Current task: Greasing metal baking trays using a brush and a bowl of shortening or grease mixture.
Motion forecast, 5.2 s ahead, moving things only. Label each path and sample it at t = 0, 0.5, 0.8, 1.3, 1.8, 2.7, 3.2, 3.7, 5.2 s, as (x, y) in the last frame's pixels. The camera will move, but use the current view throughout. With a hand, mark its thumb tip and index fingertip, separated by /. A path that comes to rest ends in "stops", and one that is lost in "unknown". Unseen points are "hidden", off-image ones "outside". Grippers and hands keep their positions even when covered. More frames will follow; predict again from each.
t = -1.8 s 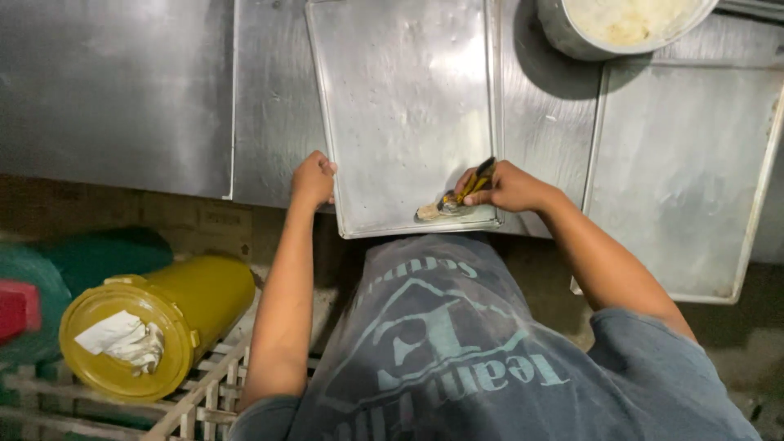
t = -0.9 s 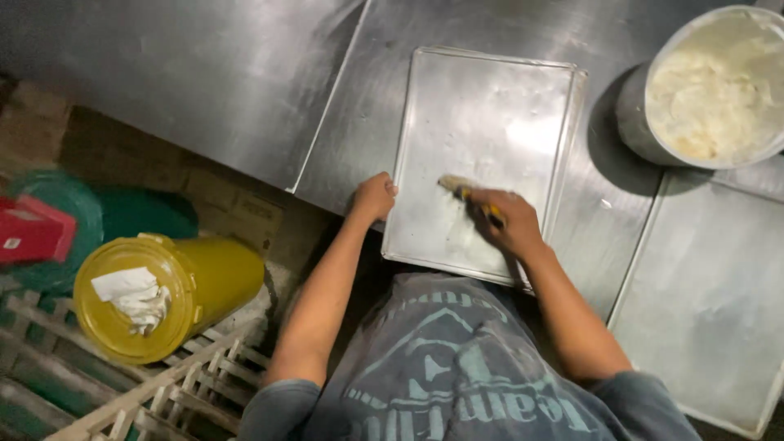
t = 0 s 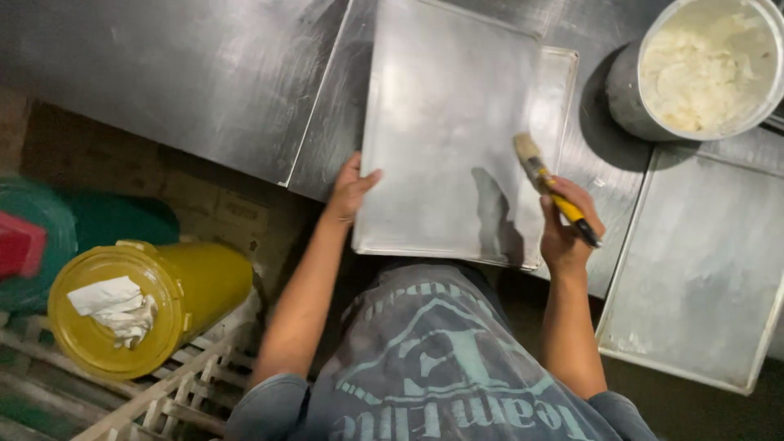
yellow-handled brush: (551, 190) (553, 204) (536, 200) (522, 192) (508, 185) (514, 202) (712, 33) (631, 34) (407, 186)
silver metal baking tray: (451, 129) (332, 100) (385, 133) (567, 241) (713, 278) (669, 254) stops
metal baking tray with brown-stained edges: (554, 110) (517, 141) (520, 132) (444, 91) (479, 124) (477, 134) (447, 139) (440, 142) (450, 140)
left hand: (379, 175)/(378, 158) (275, 186)/(272, 164) (304, 187)/(310, 170) (466, 216)/(469, 202) (643, 273)/(633, 266) (602, 257)/(596, 240) (367, 205)/(355, 198) (361, 208)/(349, 196) (367, 195)/(369, 163)
right hand: (540, 199)/(550, 189) (550, 203)/(559, 196) (530, 195)/(532, 193) (530, 201)/(531, 196) (508, 188)/(512, 181) (512, 205)/(517, 195) (707, 30)/(722, 31) (620, 29)/(635, 35) (411, 192)/(408, 182)

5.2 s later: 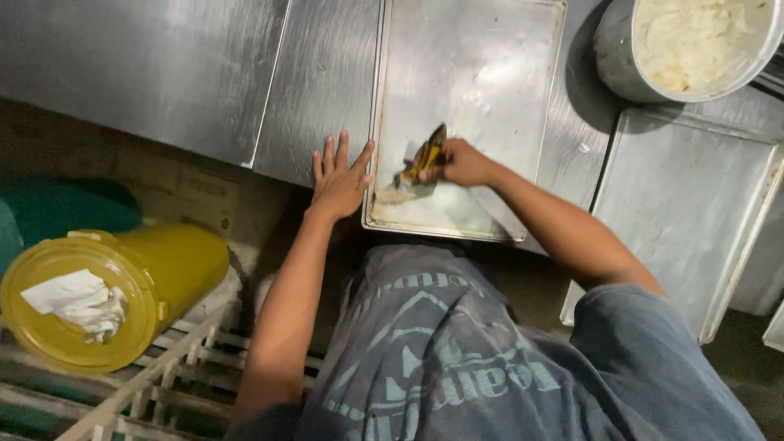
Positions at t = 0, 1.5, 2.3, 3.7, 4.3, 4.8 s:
yellow-handled brush: (416, 169) (423, 198) hidden hidden (462, 206) (501, 41)
right hand: (422, 175)/(418, 164) (430, 203)/(425, 193) unknown

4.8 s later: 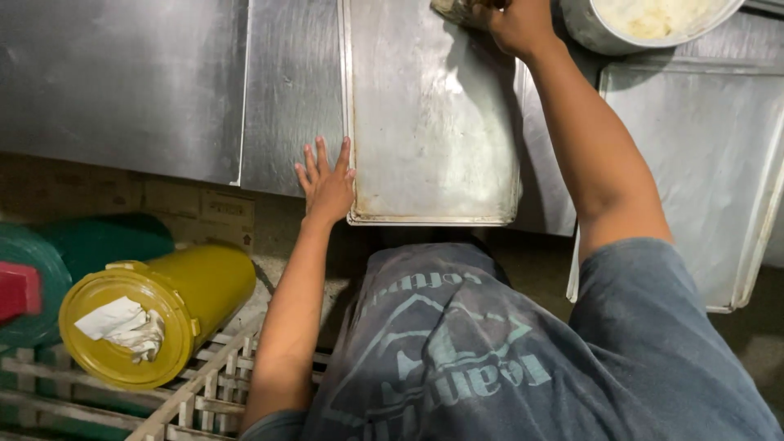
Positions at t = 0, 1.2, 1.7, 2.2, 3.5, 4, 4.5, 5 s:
yellow-handled brush: (468, 7) outside (470, 140) (476, 172) (496, 33) (469, 159) (499, 67) outside
right hand: (478, 8)/(478, 2) outside (479, 157)/(472, 139) (483, 179)/(475, 169) (496, 51)/(497, 38) (476, 165)/(465, 157) (502, 75)/(499, 64) outside

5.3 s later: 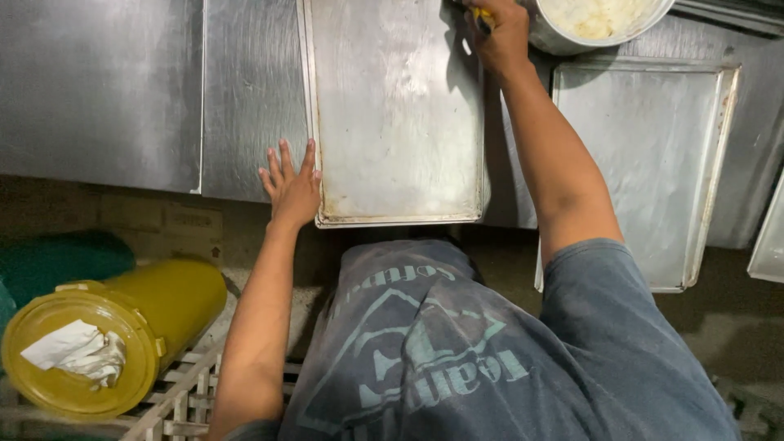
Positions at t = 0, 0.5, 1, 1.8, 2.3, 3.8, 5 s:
yellow-handled brush: (478, 12) (462, 135) (461, 203) (449, 4) (408, 169) (375, 201) (519, 165)
left hand: (317, 174)/(310, 142) (318, 175)/(313, 143) (318, 172)/(311, 140) (318, 176)/(311, 144) (321, 172)/(312, 140) (320, 173)/(314, 141) (305, 174)/(311, 163)
right hand: (468, 12)/outside (463, 152)/(462, 134) (467, 209)/(461, 197) (452, 20)/(454, 4) (413, 181)/(405, 163) (392, 206)/(385, 194) (532, 163)/(535, 161)

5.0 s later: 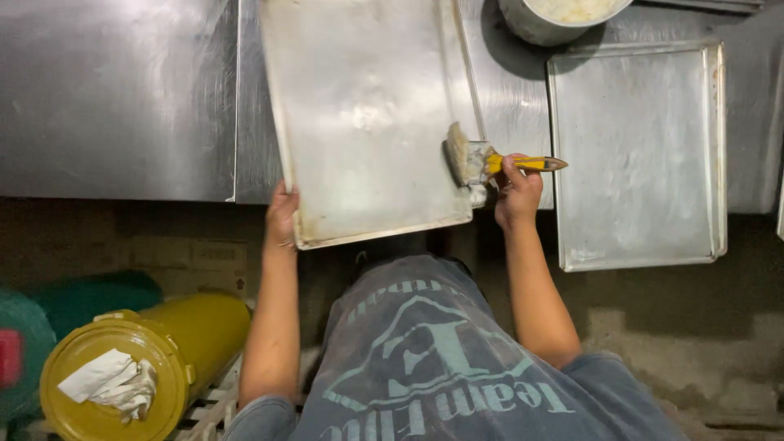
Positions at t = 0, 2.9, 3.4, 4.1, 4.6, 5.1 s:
yellow-handled brush: (497, 163) hidden (412, 193) (376, 20) (395, 217) (380, 18)
metal baking tray with brown-stained edges: (368, 113) (670, 165) stops
left hand: (295, 187)/(301, 177) (354, 210)/(361, 219) (355, 204)/(368, 211) (359, 207)/(371, 216) stops

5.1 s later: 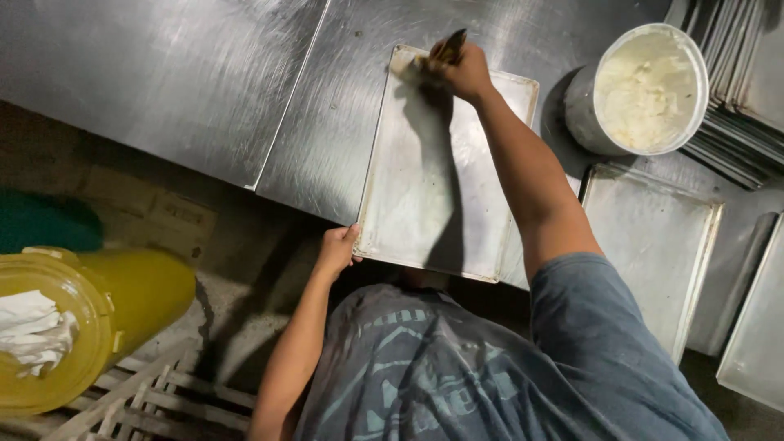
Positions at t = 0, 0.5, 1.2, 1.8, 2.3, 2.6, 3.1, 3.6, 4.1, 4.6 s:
yellow-handled brush: (435, 61) (418, 213) (438, 179) (470, 62) (445, 204) (446, 245) (503, 87) (482, 188) (477, 245) (518, 77)
right hand: (431, 68)/(434, 60) (430, 225)/(424, 213) (442, 182)/(440, 173) (468, 77)/(472, 68) (447, 221)/(447, 204) (456, 254)/(449, 244) (499, 93)/(501, 85) (482, 208)/(479, 195) (484, 250)/(477, 242) (515, 89)/(515, 81)

